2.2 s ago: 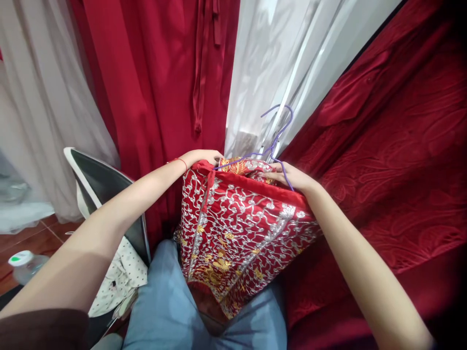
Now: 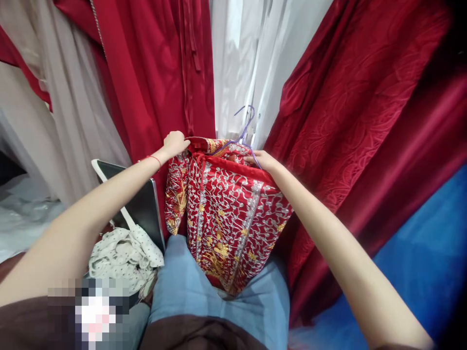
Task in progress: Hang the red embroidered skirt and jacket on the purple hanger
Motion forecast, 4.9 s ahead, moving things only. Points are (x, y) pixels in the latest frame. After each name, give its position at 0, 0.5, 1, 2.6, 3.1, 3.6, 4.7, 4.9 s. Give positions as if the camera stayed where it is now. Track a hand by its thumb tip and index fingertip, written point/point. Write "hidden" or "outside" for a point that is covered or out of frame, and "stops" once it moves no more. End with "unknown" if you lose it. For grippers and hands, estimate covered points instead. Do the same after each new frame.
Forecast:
red and gold embroidered jacket: (191, 156) (204, 150) (197, 146) (183, 155) (190, 139) (187, 167) (174, 171) (172, 172)
left hand: (185, 142)/(183, 146) (195, 146)/(197, 145) (198, 130)/(200, 132) (166, 149)/(166, 145) (169, 129)/(168, 126) (175, 166)/(177, 163) unknown
right hand: (241, 160)/(239, 159) (240, 163)/(239, 164) (238, 162)/(237, 164) (265, 164)/(261, 169) (269, 169)/(266, 174) (273, 173)/(270, 181) (268, 175)/(264, 181) (268, 174)/(265, 180)

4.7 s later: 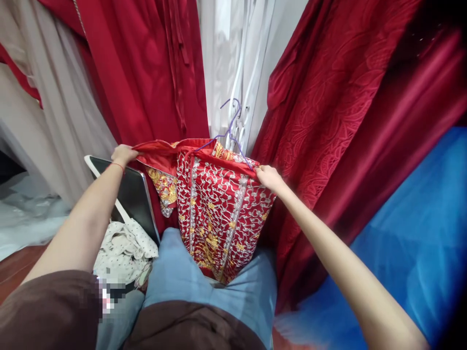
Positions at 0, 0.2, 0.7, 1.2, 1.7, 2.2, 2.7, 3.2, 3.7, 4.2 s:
red and gold embroidered jacket: (168, 166) (166, 167) (183, 162) (195, 167) (264, 160) (269, 180) (273, 183) (255, 165) (252, 159) (262, 171)
red embroidered skirt: (219, 214) (220, 216) (219, 214) (225, 224) (228, 221) (219, 218) (227, 217) (230, 218) stops
right hand: (257, 168)/(255, 174) (258, 167)/(256, 173) (261, 168)/(259, 176) (266, 156)/(267, 157) (262, 153)/(263, 151) (280, 144)/(282, 140) (284, 154)/(295, 160) (241, 162)/(252, 166) unknown

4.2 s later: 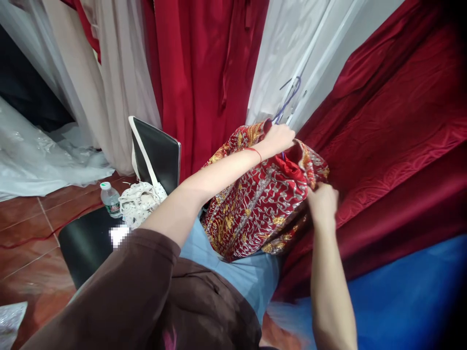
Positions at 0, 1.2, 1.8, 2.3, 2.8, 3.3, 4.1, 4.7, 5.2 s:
red and gold embroidered jacket: (303, 165) (296, 160) (285, 175) (246, 150) (255, 169) (254, 173) (248, 160) (253, 162) (253, 178)
red embroidered skirt: (255, 206) (255, 207) (245, 217) (251, 204) (243, 215) (237, 217) (253, 212) (253, 216) (244, 211)
left hand: (291, 139)/(287, 138) (292, 141)/(286, 138) (293, 139)/(288, 137) (290, 144)/(285, 143) (286, 135)/(288, 135) (285, 136)/(289, 135) (295, 147)/(288, 157) (312, 168)/(309, 167) (278, 146)/(282, 134)
right hand: (309, 184)/(310, 186) (300, 179)/(298, 178) (286, 181)/(281, 182) (305, 198)/(305, 194) (281, 169)/(275, 172) (266, 168)/(261, 184) (324, 171)/(326, 185) (361, 155)/(366, 170) (285, 165)/(285, 180)

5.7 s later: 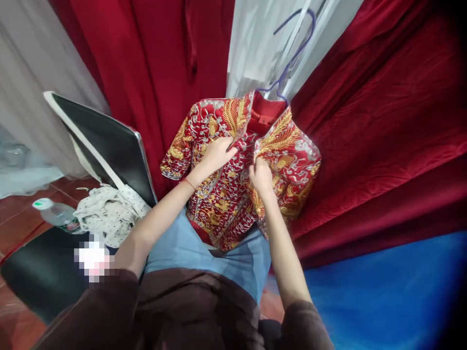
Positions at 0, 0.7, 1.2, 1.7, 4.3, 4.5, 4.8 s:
left hand: (232, 146)/(231, 148) (227, 185)/(222, 186) (240, 194)/(241, 192) (268, 224)/(273, 221) (215, 209)/(215, 202) unknown
right hand: (255, 165)/(252, 165) (245, 181)/(253, 183) (284, 207)/(285, 206) (286, 207)/(273, 210) (221, 210)/(223, 208) stops

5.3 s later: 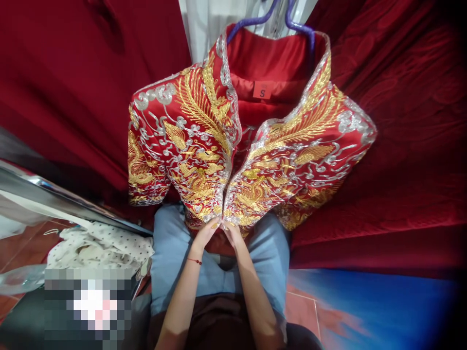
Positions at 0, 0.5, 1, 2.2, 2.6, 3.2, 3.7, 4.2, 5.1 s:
left hand: (218, 217)/(217, 209) (221, 219)/(215, 208) (220, 218)/(219, 212) (219, 218)/(218, 214) (218, 218)/(218, 216) (222, 217)/(220, 215) (222, 219)/(218, 221) (227, 213)/(228, 215) (230, 210)/(226, 217)
right hand: (221, 221)/(223, 215) (226, 219)/(230, 213) (225, 214)/(225, 215) (224, 213)/(223, 219) (222, 214)/(221, 220) (227, 210)/(223, 218) (226, 210)/(222, 218) (233, 206)/(228, 215) (244, 148)/(229, 158)

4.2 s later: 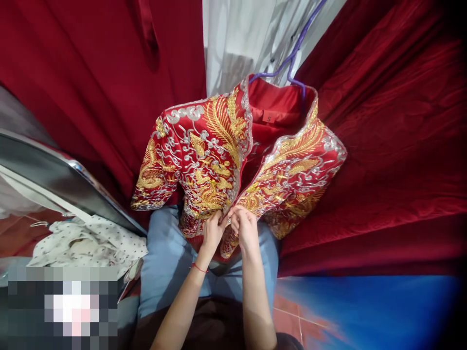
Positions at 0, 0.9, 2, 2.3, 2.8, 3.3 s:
red and gold embroidered jacket: (238, 170) (236, 169) (244, 174) (241, 178) (241, 184) (233, 184)
left hand: (224, 216)/(224, 218) (227, 213)/(223, 220) (238, 102)/(222, 113) (239, 106)/(223, 112) (202, 104)/(186, 118) (209, 117)/(192, 117)
right hand: (233, 207)/(228, 215) (253, 156)/(239, 162) (256, 151)/(254, 167) (257, 148)/(258, 166) (315, 142)/(312, 138) (301, 136)/(303, 136)

